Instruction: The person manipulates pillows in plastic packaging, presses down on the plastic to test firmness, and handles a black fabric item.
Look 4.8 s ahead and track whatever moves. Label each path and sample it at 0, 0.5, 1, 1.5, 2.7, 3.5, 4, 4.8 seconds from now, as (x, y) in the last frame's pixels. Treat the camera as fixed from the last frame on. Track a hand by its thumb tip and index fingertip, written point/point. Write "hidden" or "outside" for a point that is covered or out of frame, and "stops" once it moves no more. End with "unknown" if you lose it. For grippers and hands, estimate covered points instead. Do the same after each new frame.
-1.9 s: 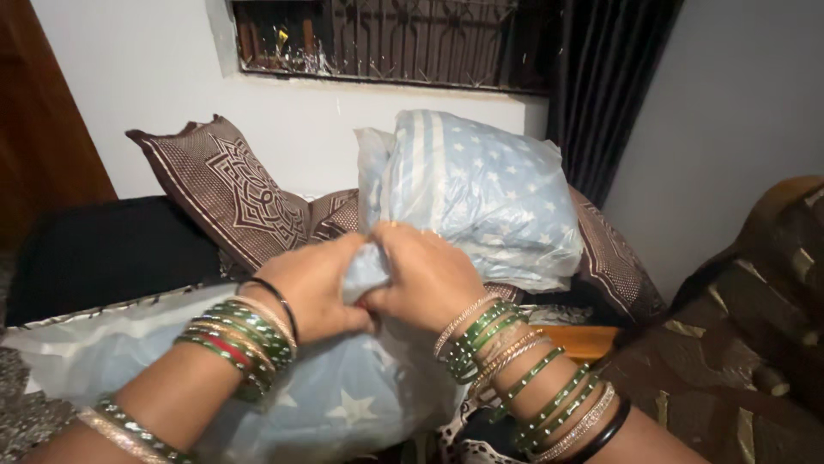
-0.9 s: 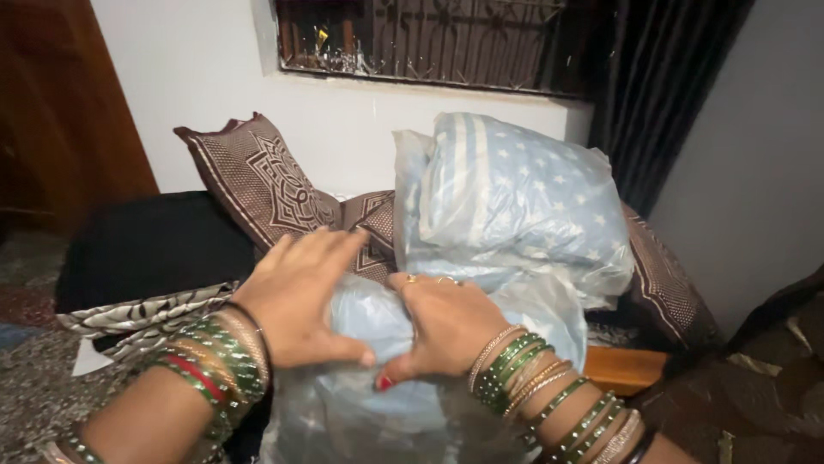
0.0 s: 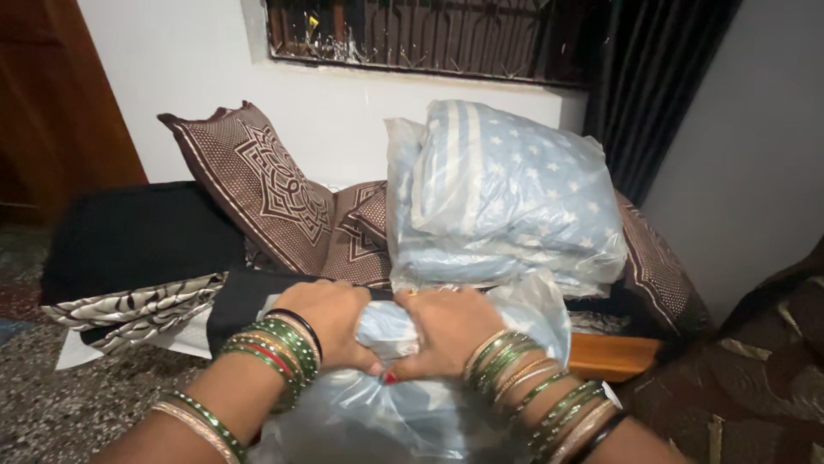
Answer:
plastic-wrapped blue pillow with large stars: (399, 393) (393, 382) (388, 378) (381, 390) (373, 389) (351, 364) (396, 379) (346, 331)
left hand: (372, 374)/(349, 318) (396, 383)/(383, 304) (404, 374)/(375, 320) (339, 389)/(345, 305) (328, 377)/(310, 317) (287, 350)/(286, 285) (389, 333)/(372, 304) (282, 262)/(289, 251)
right hand: (392, 380)/(406, 308) (424, 365)/(448, 321) (428, 352)/(451, 319) (386, 376)/(413, 319) (420, 352)/(454, 318) (381, 285)/(425, 225) (402, 252)/(427, 213) (399, 295)/(424, 213)

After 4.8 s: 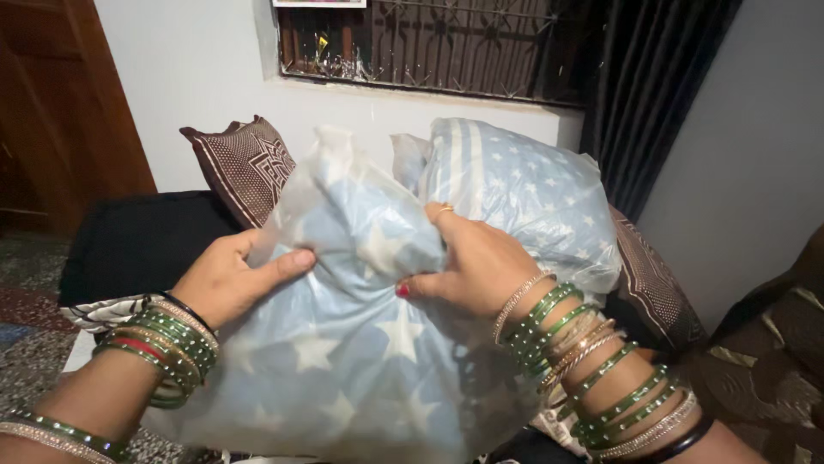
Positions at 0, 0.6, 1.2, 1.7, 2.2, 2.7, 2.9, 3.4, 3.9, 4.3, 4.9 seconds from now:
plastic-wrapped blue pillow with large stars: (360, 329) (410, 379) (394, 381) (385, 377) (407, 371) (408, 370) (396, 376) (391, 376) (396, 364) (384, 357) (274, 196)
left hand: (304, 263)/(308, 255) (422, 292)/(383, 296) (390, 290)/(369, 313) (374, 282)/(358, 280) (430, 305)/(397, 311) (439, 319)/(406, 306) (396, 298)/(350, 297) (375, 296)/(346, 309) (390, 334)/(359, 312) (383, 352)/(374, 305) (265, 140)/(214, 150)
right hand: (410, 296)/(434, 221) (407, 380)/(427, 322) (380, 367)/(406, 314) (416, 382)/(446, 312) (421, 374)/(454, 324) (428, 374)/(457, 318) (411, 370)/(435, 294) (396, 377)/(437, 330) (426, 406)/(432, 322) (414, 351)/(424, 291) (402, 210)/(416, 143)

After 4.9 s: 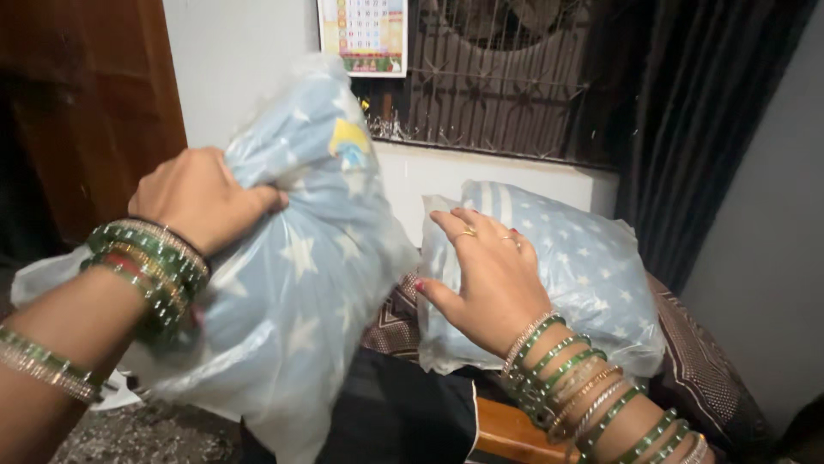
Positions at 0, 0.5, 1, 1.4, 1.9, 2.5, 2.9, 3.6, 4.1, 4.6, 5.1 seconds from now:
plastic-wrapped blue pillow with large stars: (283, 264) (300, 254) (305, 257) (272, 230) stops
plastic-wrapped blue pillow with stars and stripes: (566, 271) (566, 271) (566, 271) (540, 242) (554, 253) (507, 272) (459, 290) (419, 392) (446, 428) (443, 439) (447, 435)
left hand: (283, 201)/(231, 208) (297, 187)/(237, 167) (345, 214)/(321, 186) (478, 221)/(439, 209) (508, 240)/(460, 237) (513, 207)/(506, 199) (411, 267)/(426, 226) (391, 345)/(386, 239) (411, 419)/(417, 337) (420, 396)/(412, 346) (415, 399)/(403, 346)
right hand: (420, 286)/(440, 213) (409, 282)/(413, 226) (458, 278)/(470, 234) (509, 259)/(544, 228) (509, 349)/(547, 294) (598, 277)/(640, 234) (570, 326)/(593, 281) (433, 387)/(459, 364) (465, 432)/(474, 344) (461, 397)/(475, 353) (455, 409)/(469, 336)

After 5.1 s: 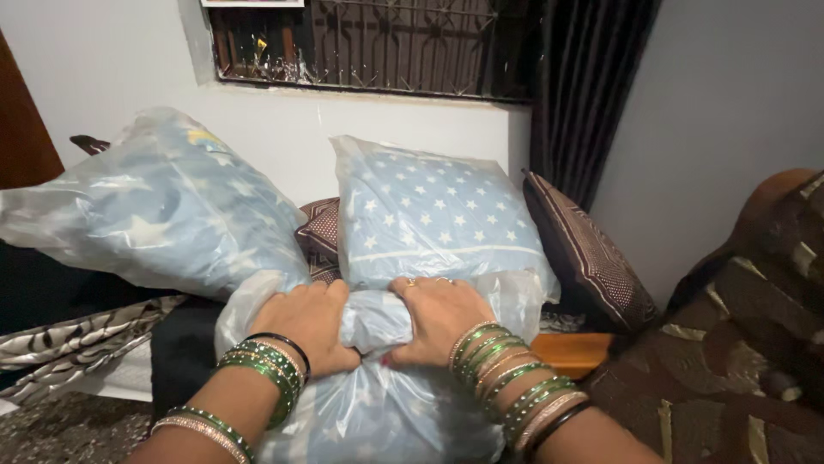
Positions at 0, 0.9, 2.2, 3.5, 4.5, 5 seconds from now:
plastic-wrapped blue pillow with stars and stripes: (380, 387) (392, 398) (350, 427) (356, 409) (342, 407) (348, 413)
left hand: (350, 360)/(333, 311) (406, 382)/(373, 328) (334, 420)/(306, 353) (319, 386)/(281, 350) (279, 378)/(258, 292) (322, 405)/(323, 321)
right hand: (389, 362)/(398, 291) (418, 380)/(446, 325) (361, 401)/(393, 335) (428, 351)/(468, 292) (367, 396)/(384, 303) (333, 391)/(368, 329)

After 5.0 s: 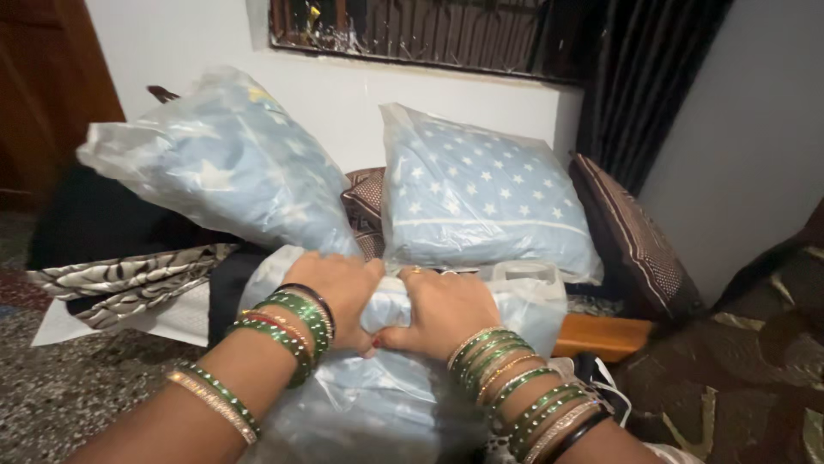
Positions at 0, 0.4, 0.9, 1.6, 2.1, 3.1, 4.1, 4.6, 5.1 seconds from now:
plastic-wrapped blue pillow with stars and stripes: (393, 367) (376, 370) (379, 369) (382, 368) (383, 373) (372, 377) (392, 378) (404, 384) (393, 378)
left hand: (369, 357)/(371, 279) (359, 355)/(351, 295) (355, 368)/(338, 294) (420, 353)/(385, 290) (427, 350)/(382, 295) (366, 350)/(323, 311) (428, 301)/(381, 298) (431, 303)/(386, 316) (382, 301)/(348, 307)
right hand: (380, 345)/(413, 291) (370, 348)/(388, 297) (387, 368)/(400, 279) (427, 329)/(467, 299) (430, 331)/(465, 297) (368, 335)/(414, 310) (453, 286)/(482, 307) (467, 299)/(488, 324) (469, 293)/(537, 261)

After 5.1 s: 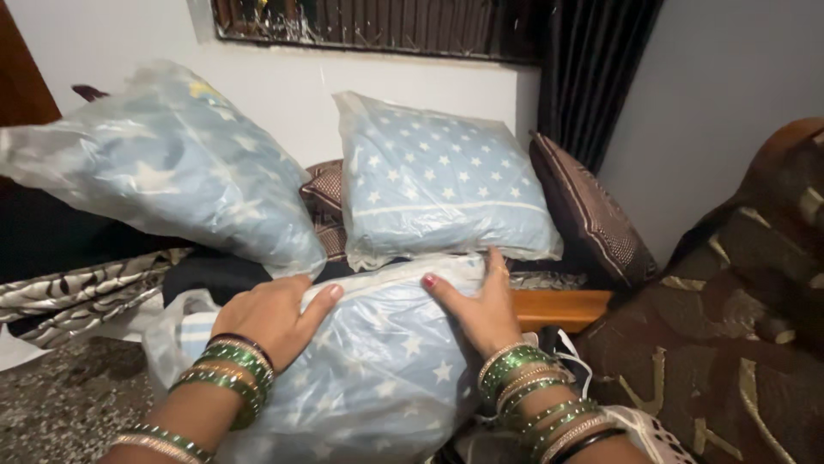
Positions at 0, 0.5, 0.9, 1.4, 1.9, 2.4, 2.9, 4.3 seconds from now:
plastic-wrapped blue pillow with stars and stripes: (354, 367) (349, 318) (363, 360) (369, 336) (365, 341) (336, 338) (336, 346) (336, 346)
left hand: (336, 291)/(304, 300) (283, 234)/(280, 232) (313, 273)/(312, 245) (300, 280)/(309, 267) (346, 323)/(347, 205) (324, 268)/(268, 260) (336, 266)/(280, 270) (348, 256)/(316, 273)
right hand: (426, 276)/(493, 240) (390, 148)/(423, 150) (286, 267)/(322, 215) (403, 328)/(428, 271) (352, 306)/(371, 241) (325, 324)/(364, 265) (331, 315)/(373, 275) (333, 332)/(366, 273)

